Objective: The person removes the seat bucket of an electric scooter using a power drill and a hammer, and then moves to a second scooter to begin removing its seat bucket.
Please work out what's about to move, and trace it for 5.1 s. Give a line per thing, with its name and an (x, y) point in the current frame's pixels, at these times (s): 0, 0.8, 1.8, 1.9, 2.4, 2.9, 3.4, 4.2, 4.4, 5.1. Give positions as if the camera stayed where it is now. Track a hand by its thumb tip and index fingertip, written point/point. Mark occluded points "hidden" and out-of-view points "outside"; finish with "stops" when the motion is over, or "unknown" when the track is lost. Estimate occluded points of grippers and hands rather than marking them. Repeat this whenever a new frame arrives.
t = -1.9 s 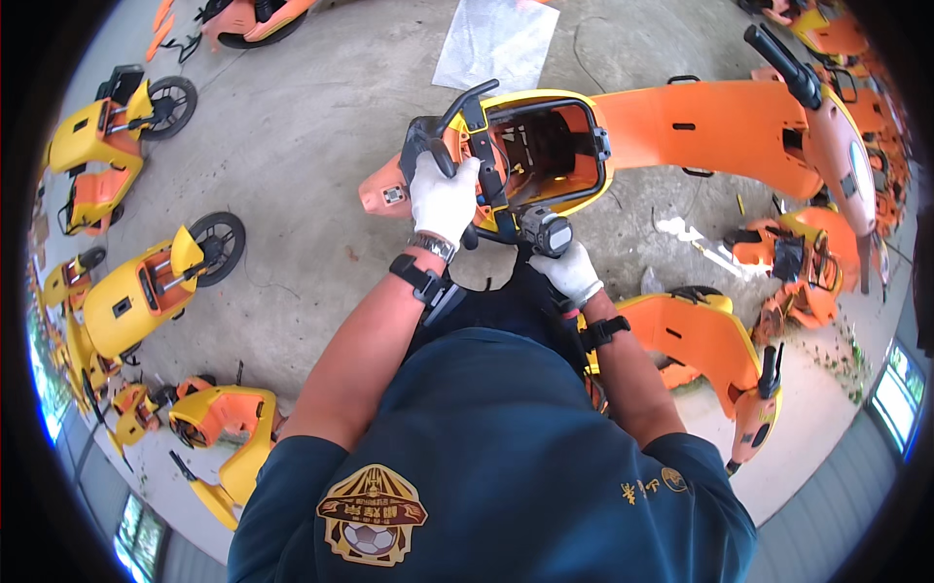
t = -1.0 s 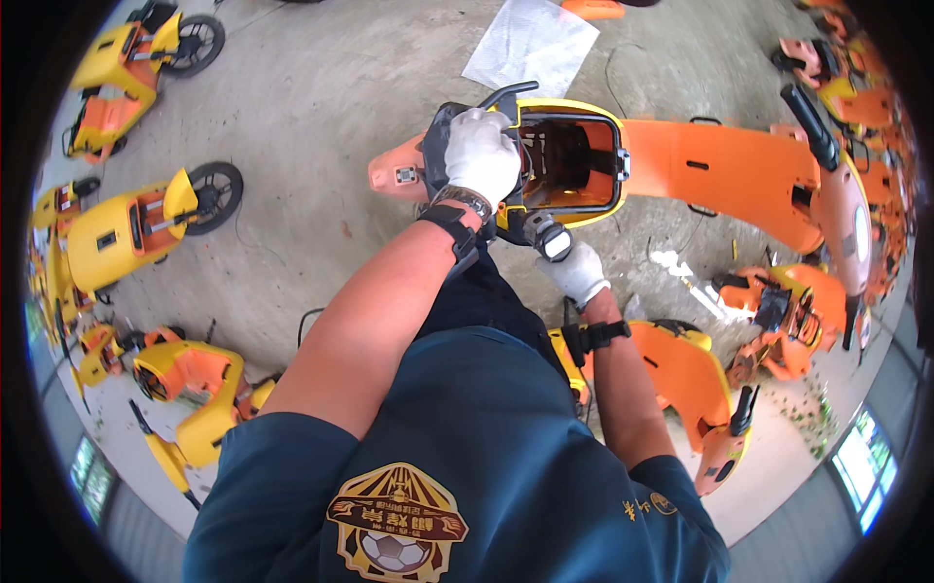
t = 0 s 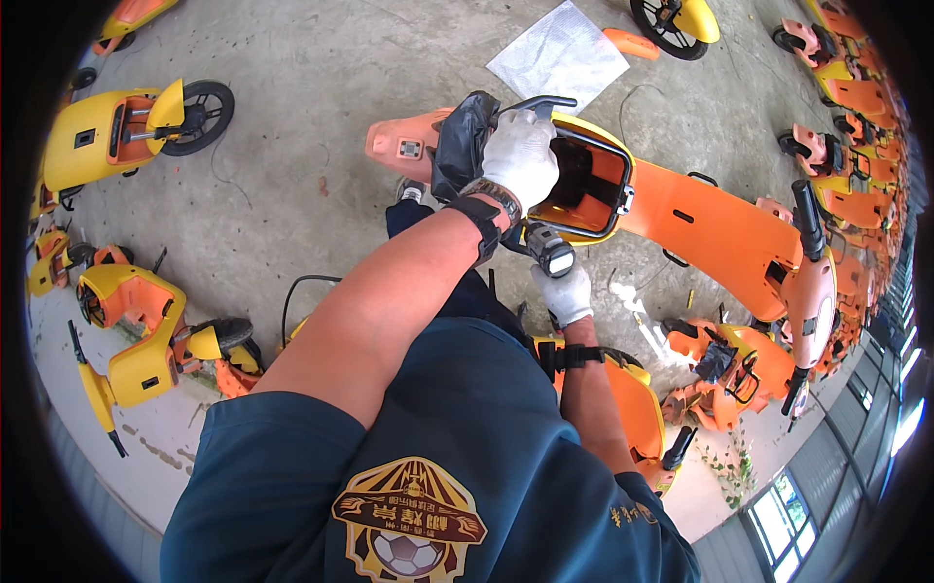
right hand: (536, 267)/(552, 258) (532, 273)/(546, 270) (556, 261)/(555, 237) (557, 261)/(555, 239) (555, 252)/(552, 231) (563, 253)/(557, 237) (560, 255)/(559, 237) (552, 272)/(556, 233) (554, 276)/(552, 230) (562, 258)/(564, 219)

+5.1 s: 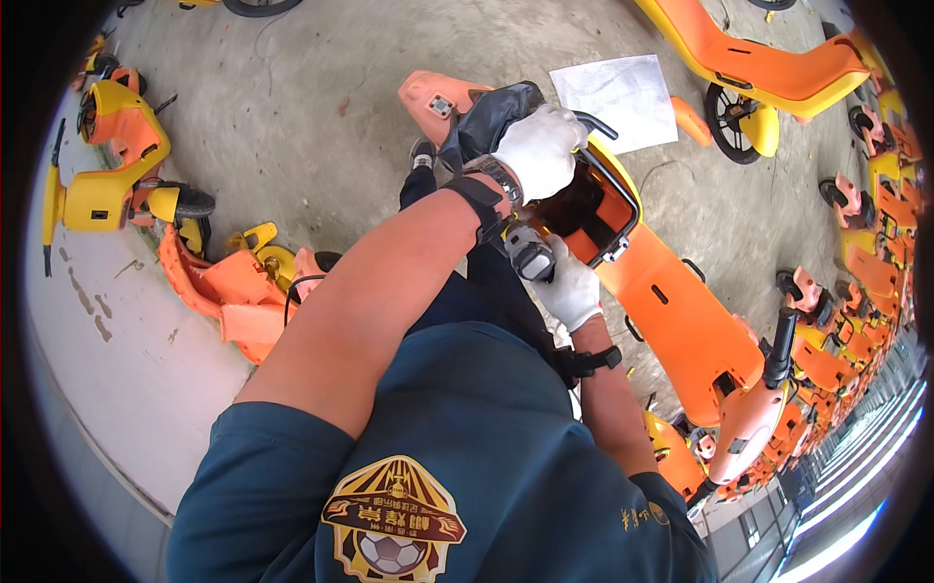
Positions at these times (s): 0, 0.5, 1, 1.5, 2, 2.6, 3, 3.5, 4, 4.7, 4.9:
left hand: (563, 150)/(578, 145) (566, 153)/(579, 149) (568, 156)/(580, 153) (570, 157)/(584, 151) (569, 156)/(584, 151) (565, 149)/(578, 144) (563, 152)/(579, 147) (570, 153)/(583, 149) (569, 152)/(582, 148) (572, 153)/(587, 144) (568, 158)/(567, 121)
right hand: (533, 273)/(552, 238) (530, 270)/(552, 241) (523, 275)/(536, 237) (525, 280)/(548, 236) (526, 278)/(548, 247) (529, 267)/(552, 241) (533, 279)/(546, 233) (525, 276)/(546, 229) (527, 274)/(539, 232) (526, 277)/(536, 228) (536, 262)/(539, 219)

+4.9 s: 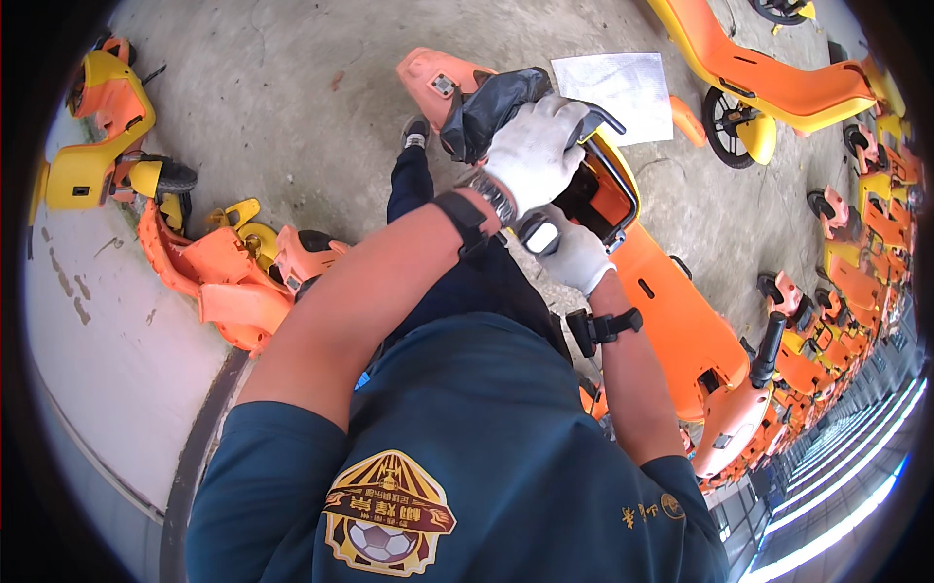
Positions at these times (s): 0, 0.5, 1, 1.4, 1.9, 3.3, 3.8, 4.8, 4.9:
grey and black cordless power drill: (539, 236) (523, 240) (526, 247) (542, 239) (543, 238) (569, 211) stops
left hand: (578, 148)/(580, 111) (572, 155)/(551, 138) (573, 150)/(546, 123) (579, 152)/(555, 139) (581, 156)/(561, 132) (411, 273)/(410, 273) stops
right hand: (533, 250)/(539, 207) (530, 261)/(536, 214) (518, 266)/(537, 223) (525, 265)/(537, 234) (531, 259)/(551, 228) (561, 237)/(564, 227) (561, 243)/(562, 231) stops

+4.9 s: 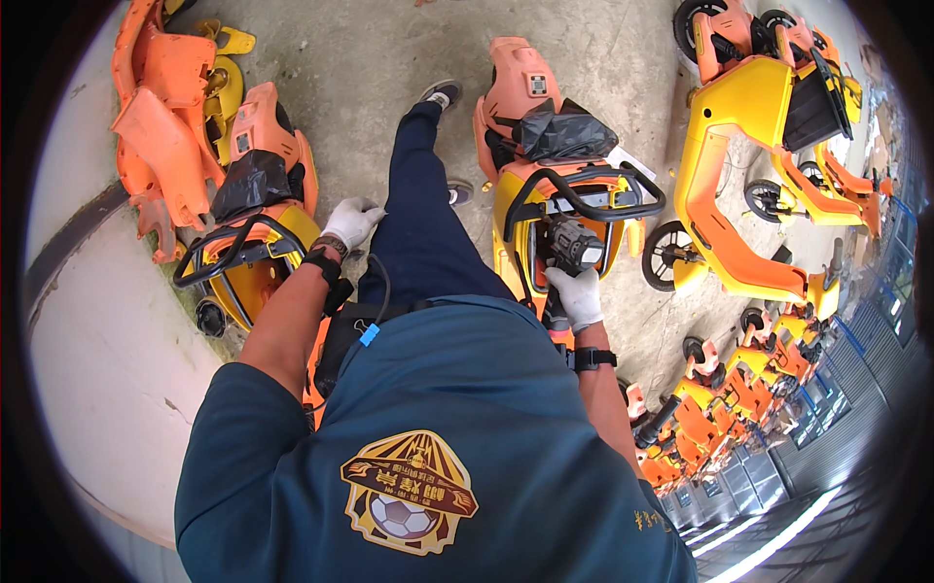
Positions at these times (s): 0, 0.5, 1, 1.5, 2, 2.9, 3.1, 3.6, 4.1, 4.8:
grey and black cordless power drill: (571, 249) (570, 249) (569, 248) (568, 248) (568, 248) (561, 250) (558, 253) (551, 259) (552, 263) (552, 268)
right hand: (550, 270)/(551, 261) (548, 271)/(550, 262) (547, 269)/(549, 261) (548, 271)/(550, 262) (549, 271)/(550, 262) (551, 274)/(562, 255) (549, 275)/(565, 249) (546, 271)/(569, 248) (546, 270)/(567, 240) (544, 277)/(566, 247)

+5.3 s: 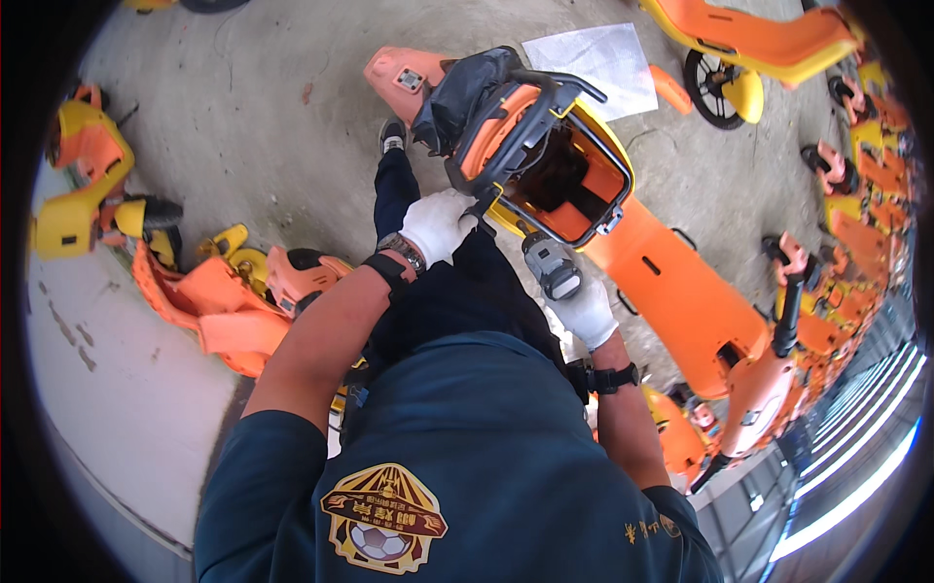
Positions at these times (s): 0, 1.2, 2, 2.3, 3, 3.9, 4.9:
grey and black cordless power drill: (553, 268) (518, 288) (425, 317) (412, 325) (330, 290) (447, 235) (461, 212)
left hand: (473, 219)/(469, 202) (396, 170)/(388, 165) (440, 176)/(461, 149) (446, 159)/(462, 131) (478, 176)/(491, 132) (510, 141)/(491, 110) (507, 152)/(489, 123)
right hand: (544, 289)/(563, 244) (504, 304)/(529, 276) (399, 318)/(431, 312) (384, 325)/(413, 319) (305, 277)/(330, 281) (434, 217)/(431, 216) (439, 230)/(472, 227)

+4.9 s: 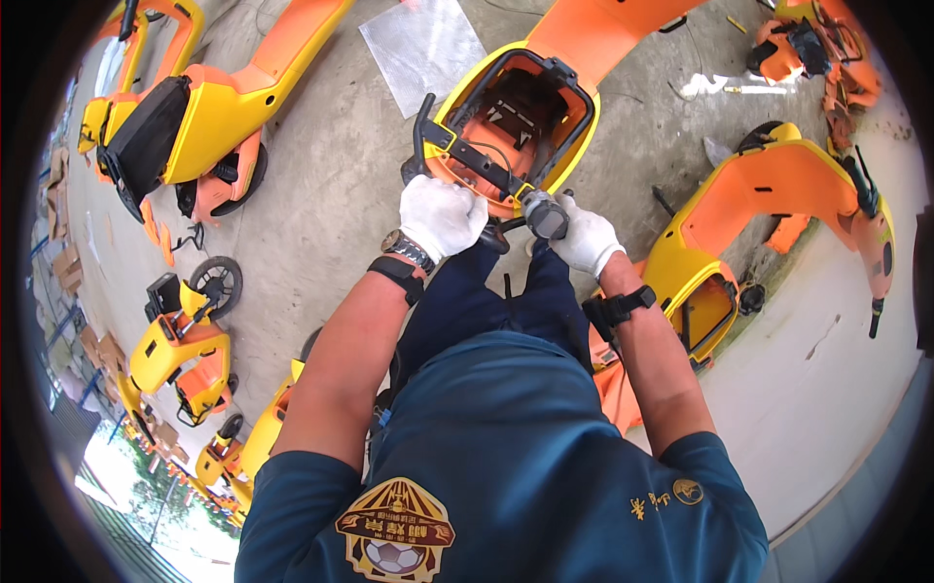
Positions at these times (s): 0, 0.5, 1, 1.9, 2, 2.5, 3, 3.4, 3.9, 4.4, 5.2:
grey and black cordless power drill: (546, 217) (568, 206) (574, 199) (573, 203) (574, 202) (577, 203) (568, 213) (570, 209) (564, 216) (566, 204) (565, 202)
left hand: (482, 202)/(458, 215) (489, 205)/(470, 218) (499, 203)/(482, 215) (500, 205)/(484, 217) (500, 204)/(485, 217) (499, 204)/(482, 219) (500, 204)/(483, 219) (496, 206)/(482, 217) (497, 205)/(479, 222) (499, 211)/(488, 217) (498, 209)/(487, 216)
right hand: (556, 242)/(563, 207) (566, 232)/(569, 194) (570, 228)/(573, 198) (572, 229)/(571, 189) (572, 230)/(573, 193) (574, 234)/(576, 201) (571, 239)/(576, 213) (572, 236)/(580, 213) (586, 218)/(575, 194) (586, 210)/(580, 194) (580, 192)/(567, 179)

